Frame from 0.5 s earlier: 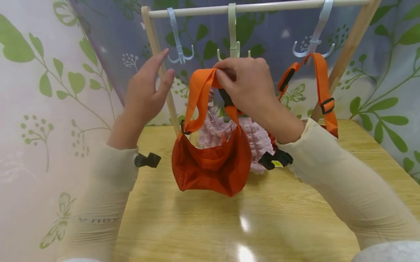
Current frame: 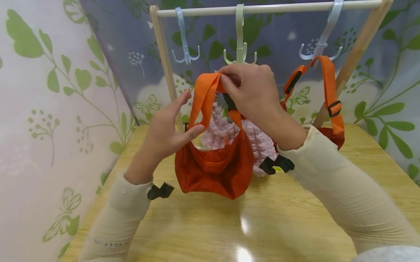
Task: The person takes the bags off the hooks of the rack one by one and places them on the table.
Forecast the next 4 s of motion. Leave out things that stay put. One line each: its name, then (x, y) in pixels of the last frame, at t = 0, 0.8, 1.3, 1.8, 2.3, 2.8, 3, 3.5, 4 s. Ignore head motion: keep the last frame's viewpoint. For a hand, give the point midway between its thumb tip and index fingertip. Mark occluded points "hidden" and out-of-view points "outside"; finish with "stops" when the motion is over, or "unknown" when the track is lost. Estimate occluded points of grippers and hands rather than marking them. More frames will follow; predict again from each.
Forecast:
orange waist bag: (215, 170) (213, 169) (208, 170) (201, 171) (203, 169) (203, 168) (204, 167) (209, 164) (208, 163)
left hand: (198, 108) (197, 118) (184, 114) (170, 110) (171, 109) (171, 108) (172, 110) (179, 111) (178, 110)
right hand: (219, 76) (220, 81) (222, 83) (224, 90) (231, 94) (234, 90) (236, 89) (238, 92) (234, 97)

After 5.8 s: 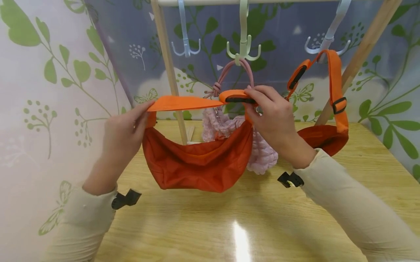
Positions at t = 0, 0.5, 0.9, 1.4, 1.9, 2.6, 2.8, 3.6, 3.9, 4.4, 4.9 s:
orange waist bag: (198, 164) (195, 166) (187, 172) (184, 179) (184, 180) (177, 188) (177, 190) (175, 194) stops
left hand: (156, 108) (153, 113) (145, 117) (145, 124) (147, 129) (146, 140) (147, 146) (151, 161) (153, 166) (154, 166) (158, 159)
right hand: (243, 97) (239, 104) (230, 112) (223, 120) (217, 126) (208, 138) (207, 141) (208, 157) stops

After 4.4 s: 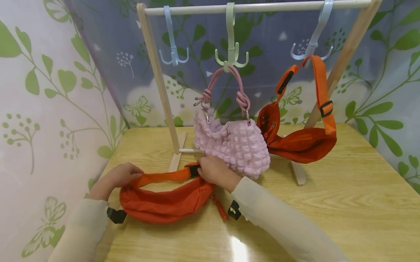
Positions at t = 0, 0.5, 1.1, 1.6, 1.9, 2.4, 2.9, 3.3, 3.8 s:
left hand: (146, 174) (149, 167) (158, 144) (167, 118) (174, 108) (186, 88) (198, 63) (204, 51) (213, 36)
right hand: (200, 166) (198, 165) (197, 149) (210, 132) (214, 127) (222, 114) (235, 95) (241, 87) (241, 86)

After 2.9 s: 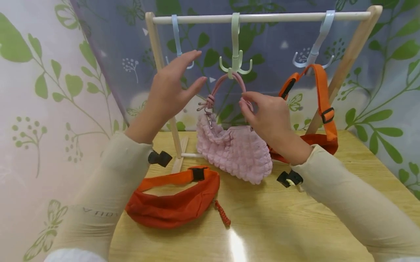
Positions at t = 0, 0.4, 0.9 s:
left hand: (204, 69) (210, 58) (219, 43)
right hand: (239, 101) (245, 93) (244, 92)

